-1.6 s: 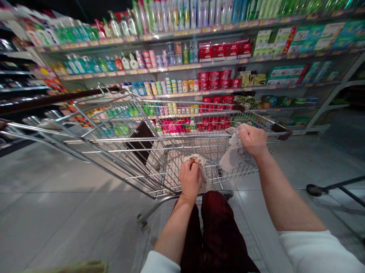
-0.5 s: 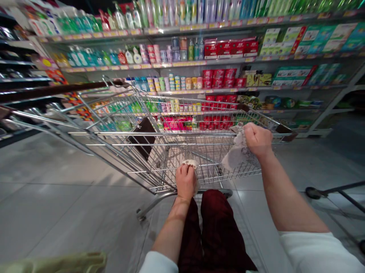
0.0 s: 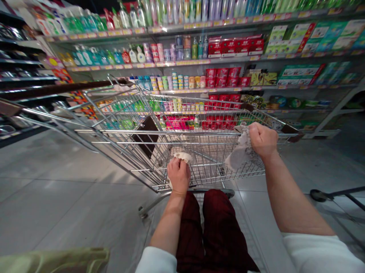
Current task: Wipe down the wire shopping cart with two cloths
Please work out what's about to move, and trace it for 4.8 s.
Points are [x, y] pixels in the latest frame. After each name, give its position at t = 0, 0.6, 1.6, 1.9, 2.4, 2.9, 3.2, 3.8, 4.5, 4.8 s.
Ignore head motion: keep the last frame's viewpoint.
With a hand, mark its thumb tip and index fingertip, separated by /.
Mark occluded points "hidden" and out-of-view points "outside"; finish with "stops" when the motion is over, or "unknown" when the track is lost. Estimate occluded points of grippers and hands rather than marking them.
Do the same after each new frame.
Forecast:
cream polka-dot cloth: [182, 159] [174, 158] [169, 168] [158, 154] [156, 163] [162, 171] [139, 166] [148, 173] [134, 151] [129, 135]
left hand: [185, 164]/[187, 162] [175, 161]/[176, 159] [164, 163]/[163, 163] [152, 150]/[149, 149] [148, 157]/[145, 156] [160, 170]/[159, 167] [124, 160]/[119, 158] [144, 166]/[141, 168] [145, 149]/[140, 148] [144, 140]/[134, 130]

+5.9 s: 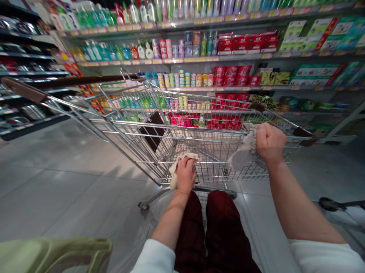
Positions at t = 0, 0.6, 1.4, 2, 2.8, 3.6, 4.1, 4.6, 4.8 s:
cream polka-dot cloth: [178, 167] [186, 162] [212, 176] [187, 151] [188, 154] stops
grey cloth: [244, 150] [243, 149] [241, 149] [240, 149] [212, 166] [203, 167] [214, 165] [220, 158] [219, 166]
left hand: [190, 166]/[196, 161] [202, 167]/[207, 161] [199, 152]/[205, 138] [204, 123]/[193, 128] [202, 121]/[190, 127] stops
right hand: [261, 128]/[254, 132] [260, 128]/[253, 133] [258, 128]/[252, 135] [254, 134]/[249, 132] [211, 169]/[203, 165] [209, 175]/[201, 171] [217, 170]/[212, 159] [226, 165]/[222, 154] [224, 172]/[219, 163]

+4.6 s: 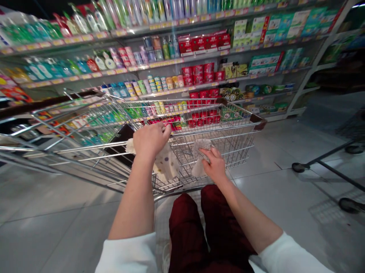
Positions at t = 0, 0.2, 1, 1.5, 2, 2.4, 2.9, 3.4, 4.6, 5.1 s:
cream polka-dot cloth: [165, 162] [166, 162] [165, 163] [165, 160] [183, 162] [192, 159] stops
grey cloth: [201, 155] [203, 163] [211, 163] [214, 161] [207, 163] [210, 170] [210, 161] [215, 163] [220, 163] [225, 158]
left hand: [170, 126]/[163, 133] [170, 126]/[163, 132] [170, 125]/[163, 133] [169, 125]/[162, 132] [186, 125]/[180, 132] [194, 126]/[188, 132] stops
right hand: [207, 161]/[201, 152] [208, 168]/[201, 160] [218, 162]/[212, 155] [218, 160]/[213, 155] [211, 167]/[206, 161] [216, 174]/[209, 168] [215, 166]/[209, 161] [219, 165]/[214, 158] [225, 163]/[221, 157] [230, 158]/[227, 153]

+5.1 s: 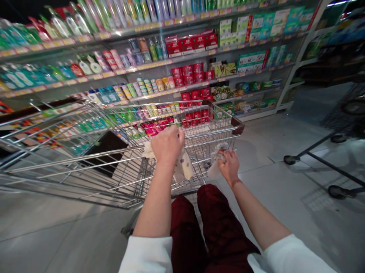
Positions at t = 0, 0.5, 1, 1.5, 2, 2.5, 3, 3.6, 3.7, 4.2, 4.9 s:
cream polka-dot cloth: [182, 163] [192, 159] [192, 161] [191, 162] [198, 159] [202, 158] [202, 158] [200, 161] [201, 161] [201, 162] [171, 167]
grey cloth: [217, 158] [218, 158] [230, 154] [227, 157] [225, 158] [226, 182] [224, 171] [222, 177] [222, 171] [217, 182] [215, 170]
left hand: [179, 129]/[176, 135] [189, 127]/[185, 134] [189, 128]/[186, 134] [189, 128]/[186, 134] [198, 126]/[194, 132] [202, 127]/[199, 133] [201, 128]/[198, 134] [200, 130]/[197, 135] [200, 129]/[197, 134] [201, 129]/[198, 134] [159, 135]/[158, 143]
right hand: [223, 157]/[219, 152] [223, 159]/[218, 156] [233, 153]/[229, 147] [232, 153]/[230, 148] [229, 157]/[224, 153] [231, 179]/[227, 175] [228, 169]/[225, 164] [225, 170]/[221, 165] [225, 173]/[221, 167] [220, 173]/[216, 167] [219, 173]/[213, 167]

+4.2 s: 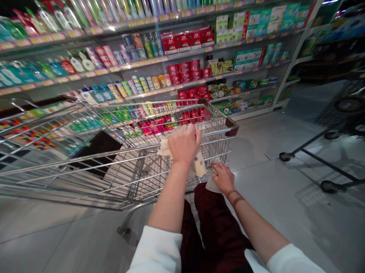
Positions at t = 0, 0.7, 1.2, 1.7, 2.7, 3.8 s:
cream polka-dot cloth: [195, 161] [165, 167] stops
grey cloth: [213, 180] [210, 168] [208, 173] [204, 177] [195, 187] [185, 187]
left hand: [195, 128]/[192, 133] [152, 135]/[152, 143] [154, 135]/[154, 142] stops
right hand: [216, 171]/[212, 165] [214, 171]/[209, 166] [211, 173]/[206, 167] [208, 176]/[202, 171] [197, 181]/[192, 174] [186, 182]/[183, 179]

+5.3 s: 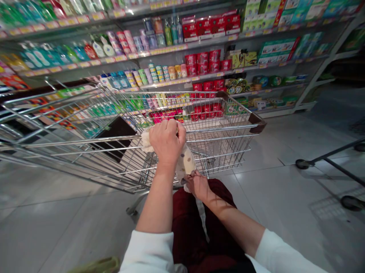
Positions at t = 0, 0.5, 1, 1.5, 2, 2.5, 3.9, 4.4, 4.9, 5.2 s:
cream polka-dot cloth: [185, 160] [186, 161] [169, 159] [179, 162] [175, 158] stops
grey cloth: [188, 185] [191, 184] [184, 180] [195, 179] [208, 181] [211, 172] [205, 179] [198, 182] [196, 176] [197, 177]
wire shopping cart: [168, 134] [170, 135] [167, 134] [174, 135] [179, 134] stops
left hand: [178, 125]/[178, 131] [178, 125]/[178, 131] [155, 125]/[155, 134] [171, 124]/[169, 131] [165, 121]/[161, 128] [158, 123]/[157, 130] stops
right hand: [188, 180]/[185, 180] [189, 181]/[185, 180] [191, 180]/[186, 177] [201, 179]/[197, 175] [213, 176]/[208, 171] [211, 170]/[208, 165] [209, 177]/[204, 170] [202, 178]/[198, 171] [199, 177]/[196, 168] [201, 178]/[196, 171]

